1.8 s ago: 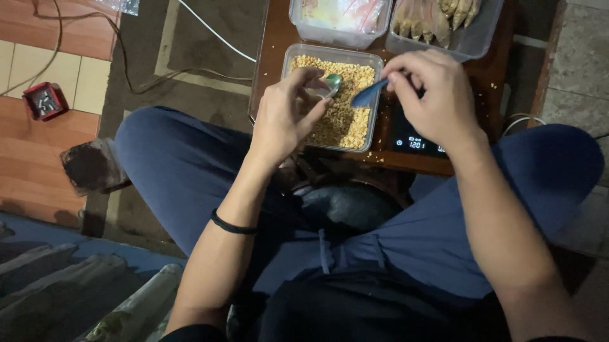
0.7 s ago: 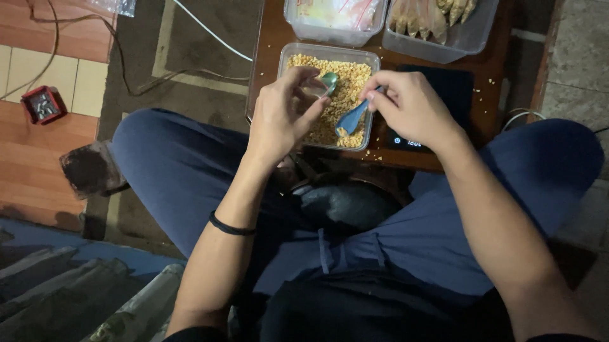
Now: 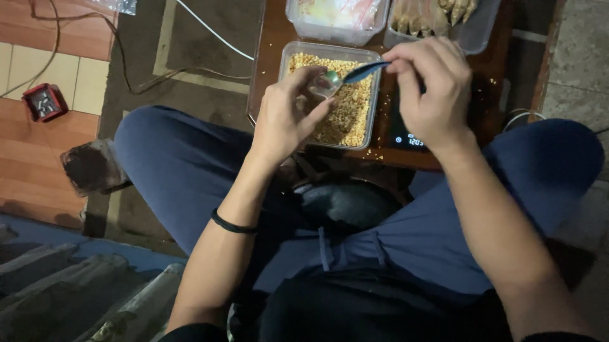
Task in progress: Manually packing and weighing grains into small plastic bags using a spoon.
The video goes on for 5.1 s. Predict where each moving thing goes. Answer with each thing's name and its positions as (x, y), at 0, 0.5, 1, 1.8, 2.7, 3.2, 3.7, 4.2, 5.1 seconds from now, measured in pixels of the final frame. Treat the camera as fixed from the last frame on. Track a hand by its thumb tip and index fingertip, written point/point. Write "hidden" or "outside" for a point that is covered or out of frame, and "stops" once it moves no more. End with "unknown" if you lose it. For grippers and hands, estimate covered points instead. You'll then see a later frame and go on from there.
blue plastic spoon: (368, 69) (362, 91) (366, 94) (370, 71) (369, 80) (357, 67) (359, 112) (370, 87) (355, 109)
right hand: (394, 58)/(386, 54) (373, 73)/(366, 74) (379, 77)/(371, 76) (394, 59)/(385, 55) (387, 68)/(379, 64) (384, 59)/(377, 56) (369, 94)/(363, 97) (387, 70)/(379, 68) (369, 96)/(364, 97)

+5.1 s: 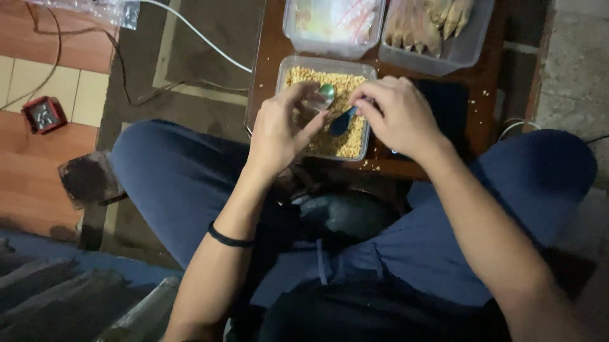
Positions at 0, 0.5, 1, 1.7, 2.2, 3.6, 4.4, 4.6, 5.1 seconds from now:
blue plastic spoon: (347, 117) (359, 106) (343, 84) (343, 114) (359, 95) (347, 109) (355, 100) (340, 112) (338, 122)
small clear plastic bag: (315, 101) (313, 102) (311, 102) (307, 100) (312, 103) (309, 103) (305, 101) stops
left hand: (325, 118)/(317, 87) (322, 118)/(317, 85) (324, 116)/(312, 77) (320, 114)/(307, 75) (322, 119)/(310, 78) (322, 115)/(308, 78) (315, 112)/(305, 74) stops
right hand: (360, 104)/(356, 106) (371, 88)/(364, 89) (366, 78)/(358, 80) (356, 103)/(352, 105) (374, 81)/(366, 79) (356, 101)/(350, 102) (371, 89)/(363, 87) (351, 109)/(348, 107) (349, 115)/(340, 114)

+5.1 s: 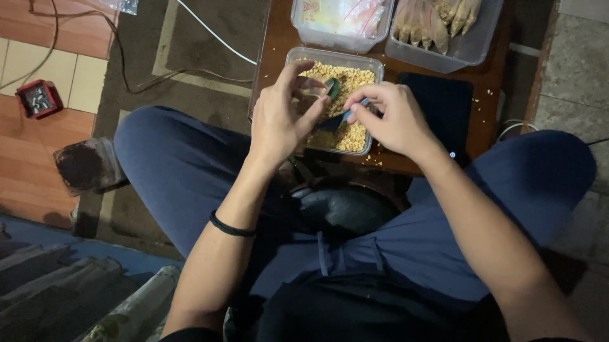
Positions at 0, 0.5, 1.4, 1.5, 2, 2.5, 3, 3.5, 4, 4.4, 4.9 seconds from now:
blue plastic spoon: (344, 116) (373, 73) (345, 124) (347, 121) (379, 72) (377, 70) (364, 94) (367, 100) (368, 67) (358, 69) (333, 99)
small clear plastic bag: (311, 89) (320, 95) (310, 89) (311, 90) (325, 97) (313, 82) (307, 81) (316, 90) (329, 96) (304, 78) (293, 73)
left hand: (324, 102)/(313, 63) (327, 114)/(318, 60) (328, 103)/(309, 51) (326, 105)/(311, 53) (332, 115)/(323, 56) (331, 93)/(299, 42) (322, 88)/(293, 44) (328, 101)/(304, 47) (337, 114)/(321, 47) (320, 87)/(286, 37) (311, 76)/(269, 34)
right hand: (355, 109)/(346, 107) (393, 69)/(384, 60) (355, 116)/(351, 114) (358, 113)/(354, 110) (398, 68)/(391, 59) (397, 66)/(391, 58) (380, 83)/(369, 85) (380, 85)/(371, 87) (387, 56)/(381, 51) (375, 68)/(367, 60) (348, 90)/(338, 88)

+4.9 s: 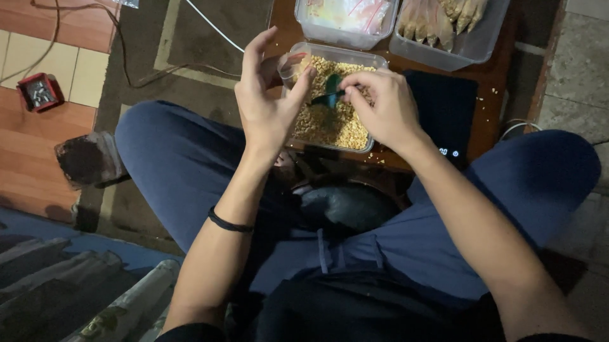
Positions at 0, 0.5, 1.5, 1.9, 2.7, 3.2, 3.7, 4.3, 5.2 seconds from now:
blue plastic spoon: (334, 97) (372, 66) (337, 109) (351, 100) (359, 65) (332, 83) (353, 77) (340, 69) (339, 77)
small clear plastic bag: (295, 69) (310, 92) (297, 74) (303, 77) (310, 82) (295, 73) (297, 75) (312, 87) (294, 73)
left hand: (312, 73)/(272, 30) (323, 102)/(299, 46) (313, 78)/(279, 34) (318, 87)/(286, 36) (324, 91)/(295, 34) (310, 78)/(273, 33) (310, 83)/(275, 33) (326, 102)/(299, 42) (311, 78)/(269, 35)
right hand: (349, 88)/(340, 86) (397, 61)/(386, 53) (351, 101)/(342, 98) (365, 90)/(355, 88) (385, 65)/(376, 55) (343, 83)/(337, 77) (368, 72)/(357, 67) (365, 72)/(356, 70) (353, 79)/(343, 69)

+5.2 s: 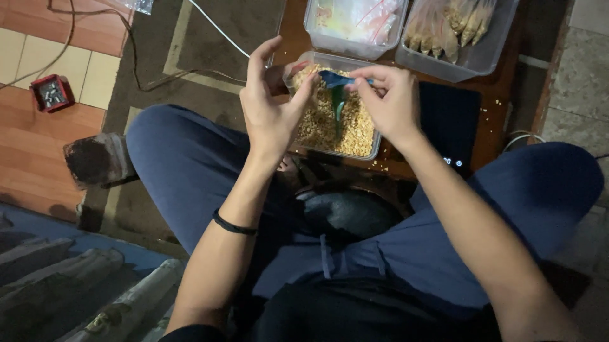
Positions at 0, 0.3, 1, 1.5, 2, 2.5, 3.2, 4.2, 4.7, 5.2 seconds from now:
blue plastic spoon: (344, 81) (362, 63) (351, 68) (343, 82) (357, 75) (348, 71) (368, 85) (398, 71) stops
small clear plastic bag: (301, 76) (310, 85) (315, 90) (308, 79) (312, 78) (322, 90) (325, 99) (347, 96) (351, 96) (354, 97)
left hand: (317, 81)/(278, 38) (324, 93)/(288, 42) (328, 98)/(314, 62) (322, 90)/(302, 60) (327, 89)/(308, 66) (334, 108)/(314, 80) (343, 105)/(319, 89) (362, 128)/(335, 114) (367, 118)/(346, 113) (332, 121)/(351, 62)
right hand: (358, 83)/(349, 73) (384, 65)/(378, 55) (383, 72)/(377, 63) (355, 81)/(349, 77) (376, 73)/(368, 68) (382, 72)/(373, 62) (386, 79)/(385, 78) (356, 110)/(355, 89) (343, 115)/(353, 90) (367, 106)/(366, 90)

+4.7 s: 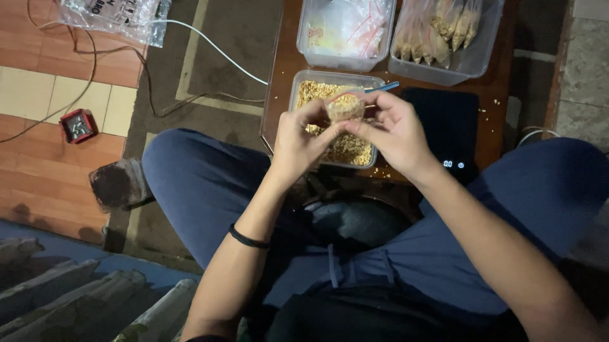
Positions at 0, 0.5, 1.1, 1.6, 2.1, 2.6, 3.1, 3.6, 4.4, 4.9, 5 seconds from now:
small clear plastic bag: (344, 107) (348, 107) (359, 110) (360, 112) (359, 109) (352, 104) (349, 116) (350, 109) (361, 112) (368, 109) (372, 108)
left hand: (361, 127)/(340, 124) (329, 132)/(341, 76) (322, 134)/(344, 83) (319, 133)/(343, 94) (326, 113)/(316, 108) (351, 129)/(335, 122) (360, 136)/(343, 134) (361, 144)/(336, 106) (323, 135)/(341, 79) (323, 133)/(332, 75) (319, 122)/(323, 83)
right hand: (337, 127)/(346, 102) (362, 115)/(360, 100) (361, 116)/(358, 100) (360, 116)/(356, 102) (363, 108)/(361, 100) (362, 100)/(362, 90) (350, 111)/(352, 87) (342, 121)/(346, 106) (368, 119)/(361, 102) (370, 116)/(364, 99) (371, 115)/(365, 98)

